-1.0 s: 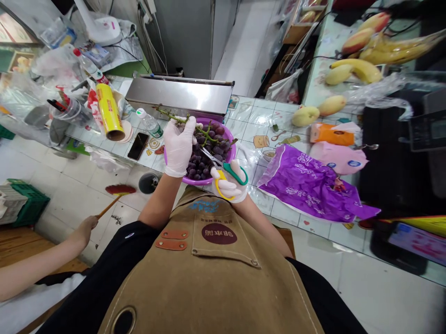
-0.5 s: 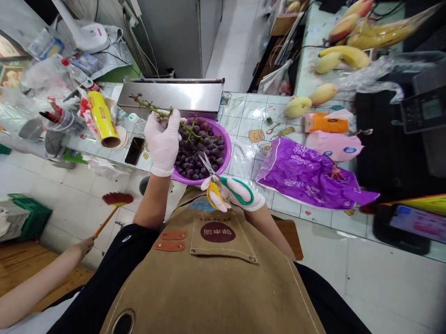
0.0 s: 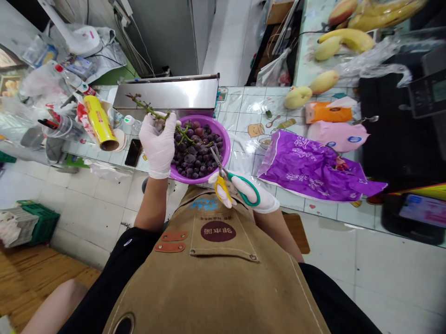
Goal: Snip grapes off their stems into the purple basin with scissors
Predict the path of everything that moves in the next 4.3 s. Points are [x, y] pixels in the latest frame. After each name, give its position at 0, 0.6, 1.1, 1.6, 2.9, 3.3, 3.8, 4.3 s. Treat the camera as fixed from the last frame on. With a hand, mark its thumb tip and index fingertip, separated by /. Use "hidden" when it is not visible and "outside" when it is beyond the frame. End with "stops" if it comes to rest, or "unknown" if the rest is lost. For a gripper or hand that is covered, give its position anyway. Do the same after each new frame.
green and yellow scissors: [223, 173] [221, 174] [209, 178] [231, 176] [217, 127] [189, 105] [172, 100] [169, 86]
bunch of grapes on stem: [178, 132] [180, 145] [178, 156] [177, 166] [188, 135] [192, 138] [188, 138] [186, 135]
left hand: [176, 105]/[166, 118] [181, 138]/[170, 131] unknown
right hand: [231, 175]/[210, 183] [227, 171]/[206, 186] [215, 178]/[197, 191] [240, 181]/[218, 186] [202, 135]/[211, 126] [187, 127]/[189, 115] [173, 123]/[177, 112] [168, 110]/[176, 100]

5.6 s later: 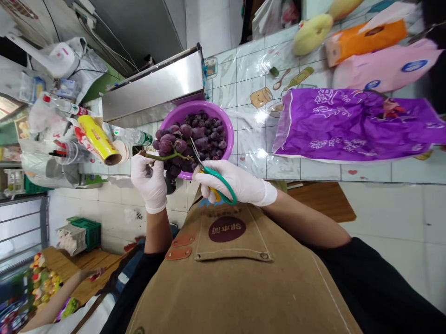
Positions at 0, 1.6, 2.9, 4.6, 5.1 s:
green and yellow scissors: [203, 169] [201, 162] [202, 161] [190, 174] [205, 151]
bunch of grapes on stem: [173, 148] [159, 150] [165, 150] hidden [156, 161]
left hand: [158, 157]/[157, 163] [141, 147]/[146, 146] [151, 147]/[147, 152] unknown
right hand: [186, 183]/[200, 184] [188, 183]/[215, 178] [187, 177]/[213, 175] [184, 162]/[187, 201] [174, 176]/[192, 157]

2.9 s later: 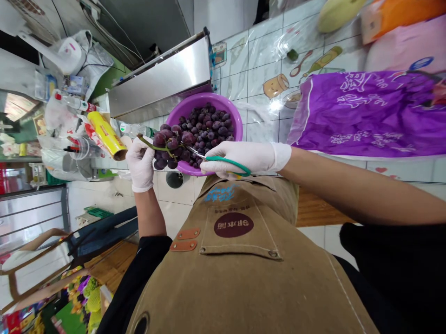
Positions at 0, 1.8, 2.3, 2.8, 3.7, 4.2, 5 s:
green and yellow scissors: [208, 159] [193, 174] [209, 149] [209, 159] [175, 152] [176, 182] [180, 172]
bunch of grapes on stem: [170, 147] hidden [161, 158] [164, 165] [99, 205] [145, 166] [157, 153]
right hand: [192, 175]/[219, 173] [187, 161]/[191, 201] [177, 175]/[197, 155] [175, 179]/[193, 161] [156, 168]/[169, 161] [171, 190]/[172, 197] [170, 178]/[177, 190]

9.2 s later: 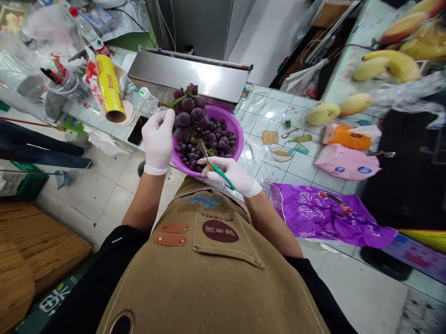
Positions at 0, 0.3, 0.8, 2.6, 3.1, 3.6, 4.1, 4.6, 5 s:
green and yellow scissors: [213, 166] [212, 167] [210, 169] [228, 157] [218, 164] [193, 167] [198, 160] [203, 156] [203, 160]
bunch of grapes on stem: [190, 115] [190, 115] [189, 119] hidden [174, 126] [181, 125] [190, 124] [199, 124] [195, 121]
right hand: [202, 175]/[197, 166] [203, 176]/[195, 165] [205, 182]/[197, 171] [211, 160]/[213, 156] [210, 168]/[201, 166] [178, 171]/[186, 175] [182, 161]/[189, 168] [188, 158]/[194, 165] [190, 160]/[194, 168]

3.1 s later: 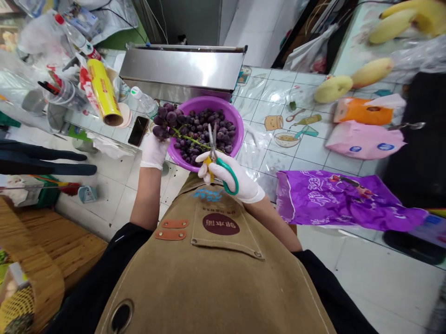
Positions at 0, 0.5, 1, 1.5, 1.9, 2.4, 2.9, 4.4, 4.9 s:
green and yellow scissors: [214, 158] [191, 163] [195, 155] [199, 151] [200, 156] [221, 151] [241, 141] [247, 128] [246, 146]
bunch of grapes on stem: [169, 123] [177, 122] [185, 119] [194, 118] [191, 116] [195, 114] [201, 112] [203, 112] [204, 114]
right hand: [205, 163]/[199, 162] [175, 169]/[185, 171] [179, 158]/[188, 165] [184, 154]/[192, 161] [186, 157]/[192, 164] [206, 148]/[214, 145] [225, 136]/[232, 133] [231, 126]/[231, 119] [228, 151]/[238, 130]

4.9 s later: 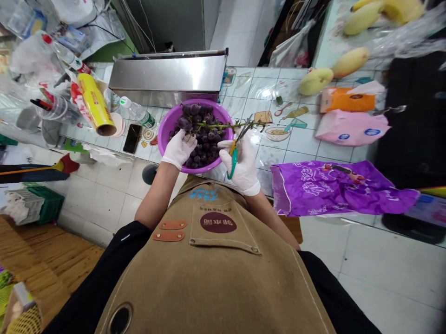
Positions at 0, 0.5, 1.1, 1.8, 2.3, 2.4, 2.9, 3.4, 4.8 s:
green and yellow scissors: [235, 145] [219, 160] [210, 153] [207, 159] [213, 152] [212, 152] [207, 158] [195, 151] [200, 147]
bunch of grapes on stem: [192, 118] [193, 119] [197, 121] [190, 113] [185, 109] [185, 108] [184, 114] [192, 121] [200, 121]
right hand: [218, 151]/[226, 130] [207, 165]/[212, 157] [204, 164]/[204, 158] [198, 168]/[203, 167] [202, 160]/[204, 160] [201, 159]/[203, 158] [198, 170]/[196, 164] [182, 161]/[190, 161] [187, 152]/[195, 155]

